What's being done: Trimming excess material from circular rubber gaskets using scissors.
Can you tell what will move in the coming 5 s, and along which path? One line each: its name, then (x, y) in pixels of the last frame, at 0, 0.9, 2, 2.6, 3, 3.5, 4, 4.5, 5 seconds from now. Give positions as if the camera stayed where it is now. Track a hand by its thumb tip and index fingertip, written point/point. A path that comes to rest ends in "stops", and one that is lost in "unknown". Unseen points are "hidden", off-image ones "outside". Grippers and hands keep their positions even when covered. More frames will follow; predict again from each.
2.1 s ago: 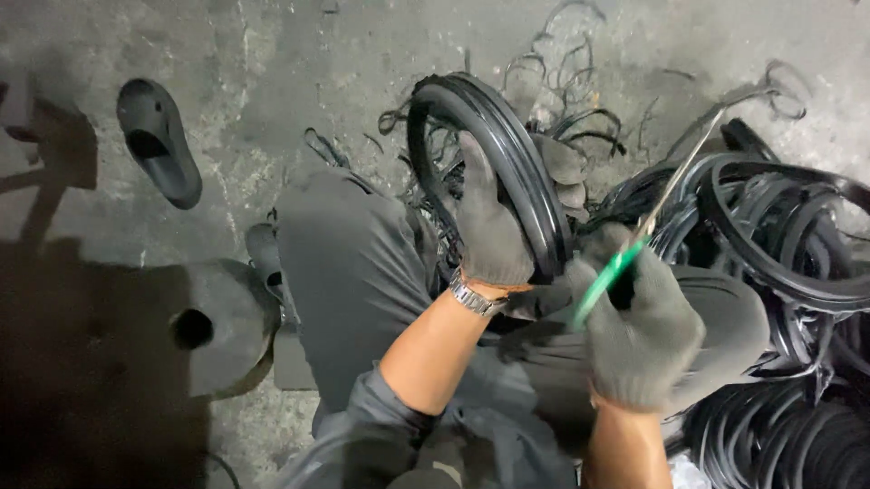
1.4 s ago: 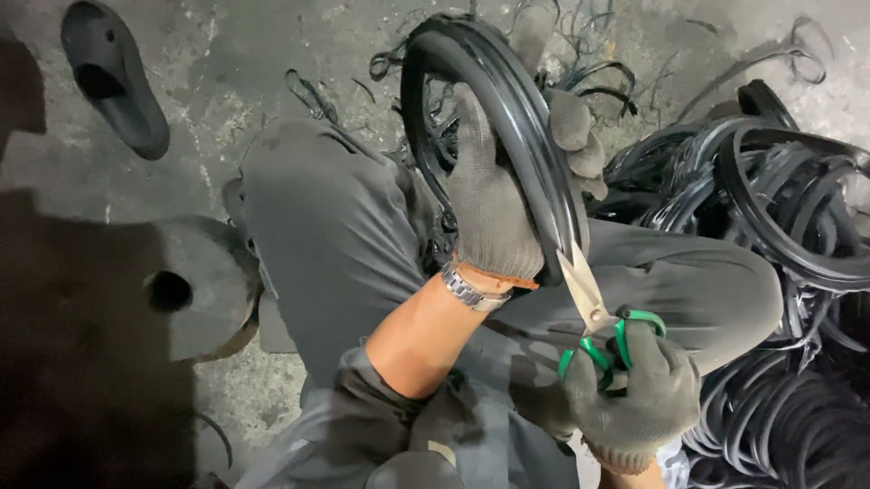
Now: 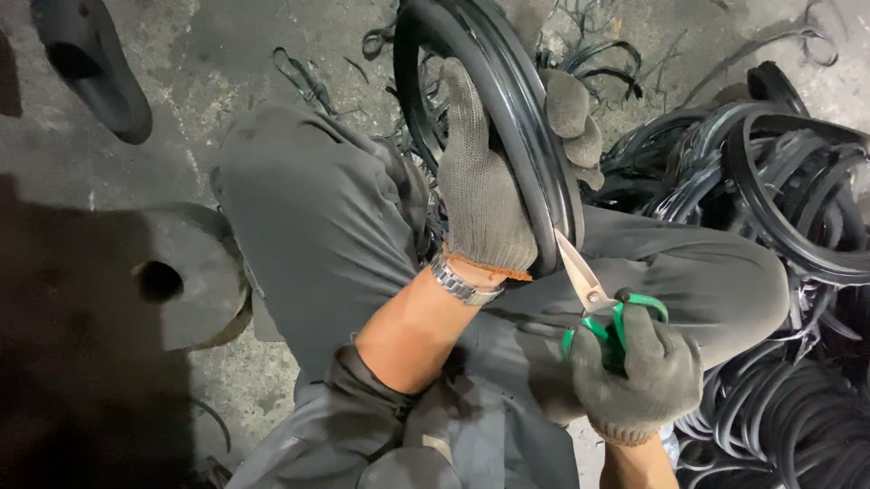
green-handled scissors: (597, 302) (596, 298) (613, 292) (582, 283) (582, 278) (589, 278) (592, 283) (596, 281) (600, 276)
left hand: (454, 73)/(547, 69) (456, 78)/(543, 90) (453, 82)/(559, 105) (464, 86)/(556, 108) (458, 81)/(562, 119) (455, 79)/(561, 121) (461, 87)/(567, 118) (466, 95)/(575, 141) (480, 107)/(576, 131)
right hand: (588, 326)/(621, 302) (577, 320)/(627, 300) (590, 322)/(626, 306) (559, 318)/(614, 284) (560, 312)/(612, 279) (568, 315)/(619, 285) (581, 315)/(621, 284) (577, 311)/(626, 283) (578, 312)/(631, 281)

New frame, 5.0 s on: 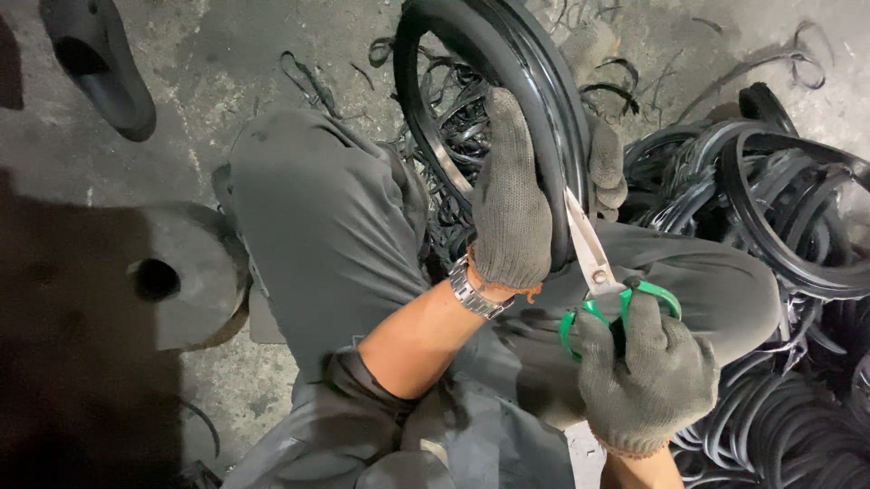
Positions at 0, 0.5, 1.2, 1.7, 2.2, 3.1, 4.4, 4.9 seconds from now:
black rubber gasket ring: (496, 130) (498, 128) (531, 126) (499, 153) (497, 144) (488, 135) (482, 133) (478, 136)
green-handled scissors: (602, 280) (604, 269) (653, 225) (612, 262) (574, 291) (604, 286) (578, 275) (578, 271)
left hand: (496, 106)/(588, 134) (496, 108)/(600, 161) (528, 126)/(621, 92) (455, 99)/(551, 64) (458, 103)/(557, 100) (455, 87)/(544, 99) (410, 226)/(458, 228) (469, 107)/(554, 109)
right hand: (580, 314)/(634, 285) (587, 308)/(626, 291) (569, 263)/(628, 230) (566, 293)/(605, 268) (553, 320)/(592, 302) (579, 318)/(611, 291) (552, 313)/(607, 281) (558, 310)/(605, 270)

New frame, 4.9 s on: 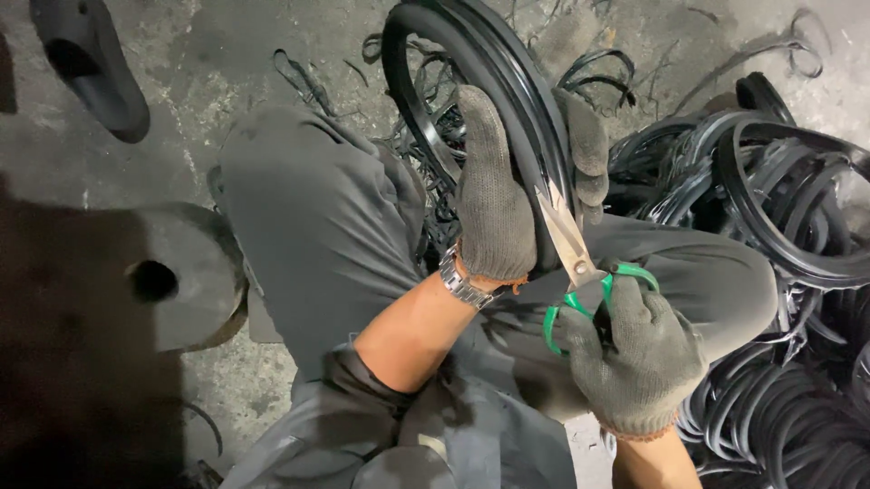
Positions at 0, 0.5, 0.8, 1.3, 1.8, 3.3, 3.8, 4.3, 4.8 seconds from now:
black rubber gasket ring: (481, 132) (484, 130) (487, 130) (490, 129) (502, 129) stops
green-handled scissors: (583, 270) (589, 273) (590, 272) (595, 277) (591, 255) (590, 257) (594, 266) (598, 267) (608, 268)
left hand: (472, 102)/(559, 104) (473, 104)/(575, 140) (477, 105)/(579, 149) (487, 108)/(579, 147) (483, 134)/(555, 153) (382, 252)/(416, 227) (509, 140)/(526, 108) (513, 132)/(555, 111) (508, 122)/(586, 130)
right hand: (563, 311)/(611, 269) (568, 313)/(620, 277) (567, 312)/(625, 275) (570, 312)/(616, 295) (562, 299)/(615, 279) (561, 299)/(625, 262) (562, 307)/(618, 293) (570, 307)/(629, 288) (582, 310)/(642, 296)

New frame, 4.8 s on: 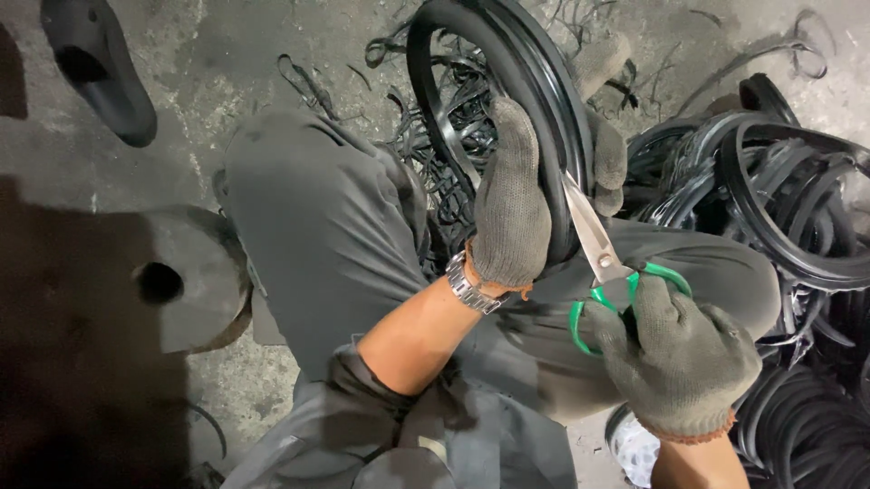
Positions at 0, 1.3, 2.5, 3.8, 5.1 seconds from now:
black rubber gasket ring: (502, 128) (501, 123) (486, 156) (481, 142) (483, 143)
green-handled scissors: (608, 265) (634, 272) (639, 292) (589, 312) (601, 291)
left hand: (508, 118)/(585, 126) (518, 119)/(606, 157) (435, 98)/(532, 43) (451, 100)/(562, 133) (478, 111)/(589, 164)
right hand: (582, 306)/(642, 292) (630, 306)/(657, 298) (595, 311)/(624, 296) (574, 341)/(608, 319) (576, 330)/(622, 309)

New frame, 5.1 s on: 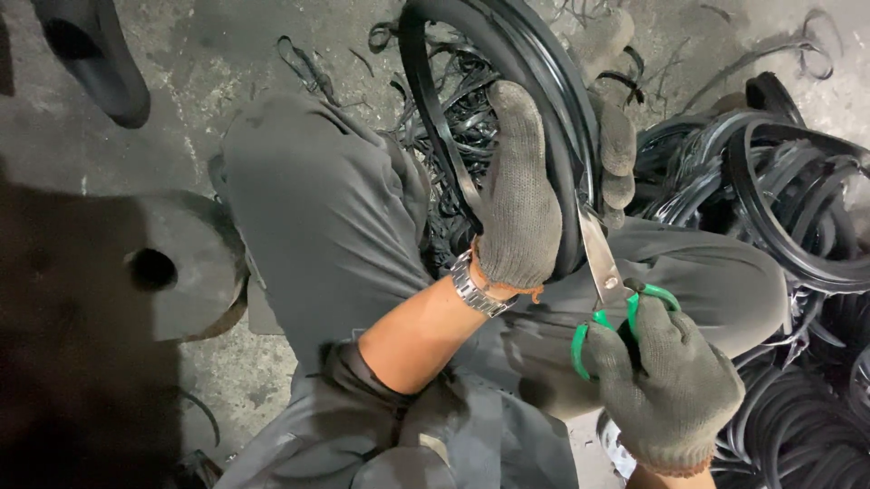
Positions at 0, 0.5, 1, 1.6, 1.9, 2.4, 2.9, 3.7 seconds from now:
black rubber gasket ring: (500, 130) (513, 130) (524, 129) (598, 160) (588, 175) (568, 145) (568, 137) (508, 123)
green-handled scissors: (612, 287) (627, 271) (648, 238) (869, 138) (774, 130) (777, 184) (672, 247) (606, 310)
left hand: (496, 95)/(611, 154) (522, 108)/(629, 156) (563, 119)/(640, 170) (623, 145)/(681, 191) (603, 139)/(699, 146) (576, 140)/(668, 157) (512, 96)/(630, 61) (448, 81)/(586, 115)
right hand: (585, 327)/(634, 305) (599, 318)/(651, 288) (633, 292)/(664, 261) outside (789, 123)/(813, 154) (723, 202)/(728, 207) (587, 279)/(638, 247) (593, 340)/(622, 321)

